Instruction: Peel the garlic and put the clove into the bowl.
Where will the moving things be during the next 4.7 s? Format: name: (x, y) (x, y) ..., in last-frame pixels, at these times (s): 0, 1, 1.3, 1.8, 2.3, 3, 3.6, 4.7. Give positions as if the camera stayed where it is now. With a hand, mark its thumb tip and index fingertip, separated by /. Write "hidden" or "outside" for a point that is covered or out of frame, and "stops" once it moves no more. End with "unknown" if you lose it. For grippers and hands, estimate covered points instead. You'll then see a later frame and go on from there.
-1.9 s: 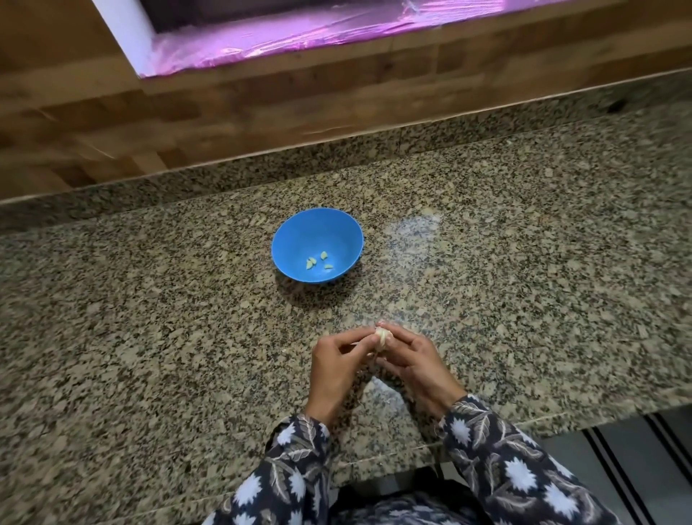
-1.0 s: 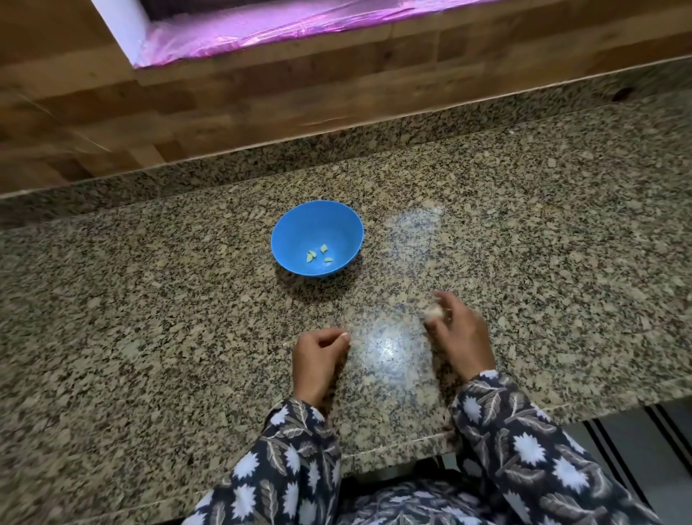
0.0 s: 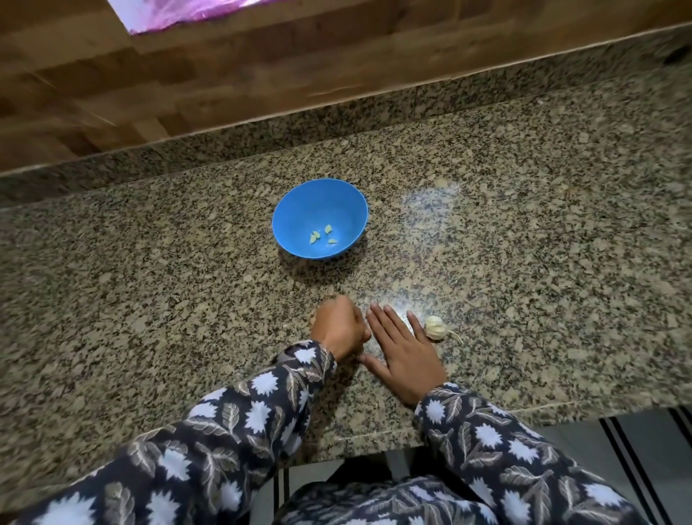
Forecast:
garlic clove: hidden (358, 336) (356, 335) (363, 328) (347, 323) (355, 331) (354, 327) (347, 329)
left hand: (366, 326)/(365, 329) (355, 339)/(358, 332) (350, 340)/(354, 333) (357, 335)/(357, 317) (352, 332)/(346, 322) (361, 340)/(350, 332) (355, 337)/(352, 327) (342, 329)/(342, 318)
right hand: (359, 351)/(369, 310) (358, 336)/(353, 331) (361, 342)/(355, 339) (363, 331)/(358, 332) (360, 334)/(359, 329) (362, 337)/(356, 335) (358, 331)/(358, 330) (359, 330)/(354, 330)

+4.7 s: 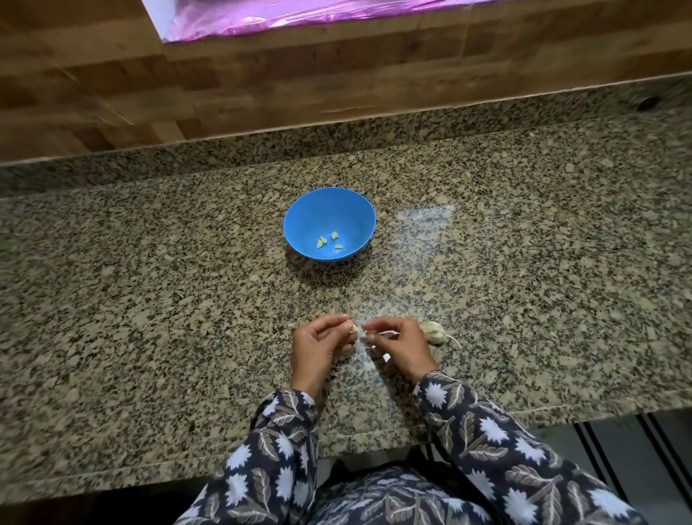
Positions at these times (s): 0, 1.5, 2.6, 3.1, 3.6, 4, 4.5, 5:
left hand: (349, 328)/(349, 318) (350, 332)/(354, 324) (347, 338)/(348, 328) (355, 336)/(355, 328) (357, 338)/(358, 331) (357, 334)/(357, 332) (355, 333)/(354, 325) (359, 336)/(359, 329)
right hand: (364, 331)/(360, 329) (356, 340)/(351, 350) (360, 345)/(362, 349) (363, 337)/(361, 335) (364, 341)/(364, 337) (368, 343)/(360, 349) (360, 333)/(359, 322) (360, 333)/(359, 328)

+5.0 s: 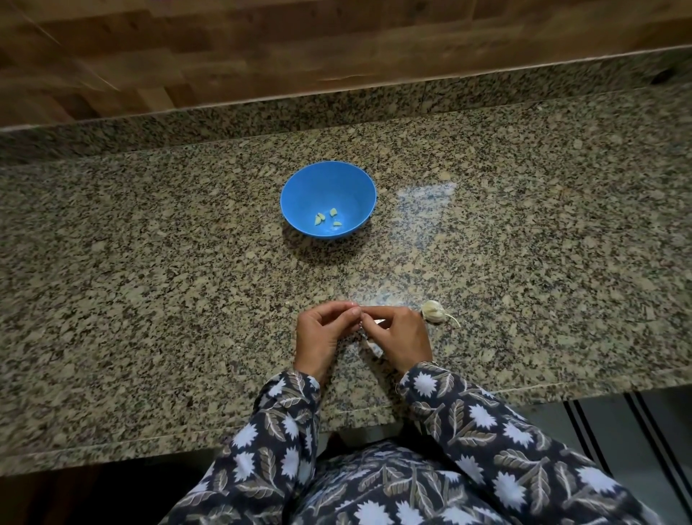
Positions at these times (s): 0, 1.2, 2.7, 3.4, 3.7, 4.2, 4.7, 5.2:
garlic clove: (360, 315) (357, 314) (358, 311) (335, 312) (269, 312) stops
left hand: (358, 314)/(357, 307) (352, 320)/(354, 308) (354, 319)/(357, 310) (337, 317)/(336, 306) (267, 315)/(261, 305) (355, 301)/(325, 275) (348, 318)/(314, 285) (353, 328)/(323, 289)
right hand: (359, 311)/(358, 306) (370, 309)/(364, 317) (363, 311)/(357, 298) (370, 316)/(365, 317) (379, 312)/(381, 314) (413, 308)/(407, 303) stops

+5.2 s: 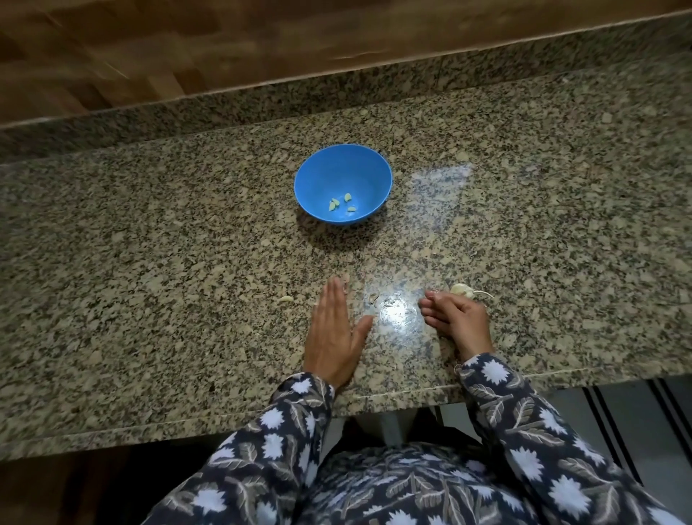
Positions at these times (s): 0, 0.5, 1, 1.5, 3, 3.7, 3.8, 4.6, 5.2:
garlic skin pieces: hidden hidden (380, 348) (390, 327) (565, 371) (453, 352) (449, 353) (603, 375) (595, 362)
left hand: (370, 314)/(339, 276) (364, 353)/(382, 328) (373, 325)/(377, 310) (386, 312)/(368, 284) (537, 352)/(545, 316) (341, 352)/(346, 343) (348, 337)/(351, 330) (553, 302)/(556, 284) (513, 386)/(504, 370)
right hand: (433, 296)/(425, 292) (434, 300)/(424, 300) (378, 321)/(363, 330) (395, 324)/(389, 321) (577, 339)/(571, 348) (453, 324)/(446, 332) (449, 327)/(442, 333) (599, 346)/(611, 352) (590, 332)/(598, 339)

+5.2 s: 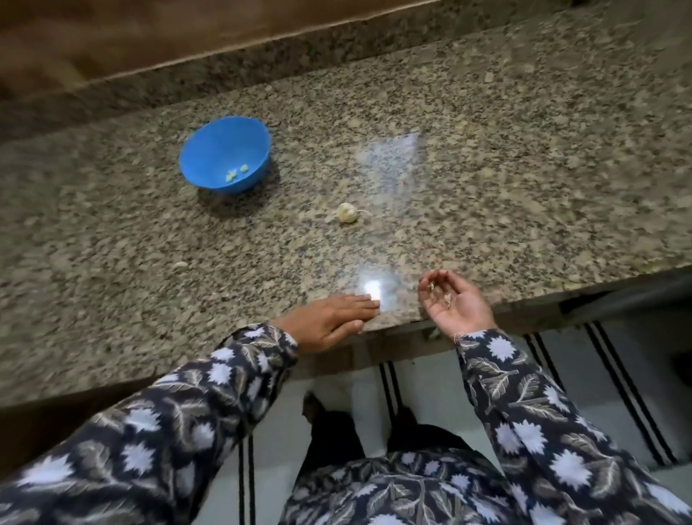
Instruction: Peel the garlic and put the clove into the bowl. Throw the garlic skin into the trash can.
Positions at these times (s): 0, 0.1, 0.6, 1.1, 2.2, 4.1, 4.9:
garlic skin pieces: (441, 294) (418, 295) (343, 311) (317, 359) (288, 357) (21, 516) hidden
left hand: (366, 320)/(375, 312) (324, 330)/(334, 320) (154, 371)/(171, 325) (196, 345)/(226, 294) (196, 351)/(220, 344) outside (93, 484)/(95, 476)
right hand: (441, 269)/(439, 272) (416, 270)/(414, 274) (344, 284)/(336, 289) (330, 326)/(312, 336) (302, 328)/(286, 337) outside (100, 475)/(95, 493)

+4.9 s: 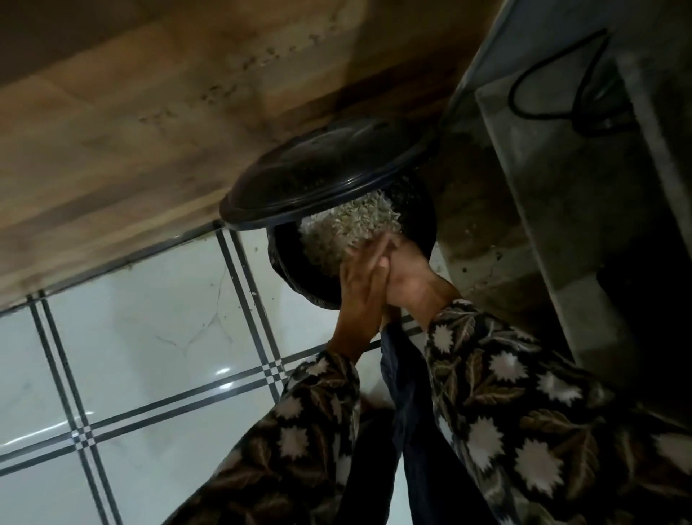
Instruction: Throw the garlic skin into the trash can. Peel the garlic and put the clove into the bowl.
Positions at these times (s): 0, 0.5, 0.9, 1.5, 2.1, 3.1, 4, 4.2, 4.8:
left hand: (383, 257)/(383, 233) (346, 290)/(348, 285) unknown
right hand: (383, 236)/(354, 242) (409, 264)/(386, 261) unknown

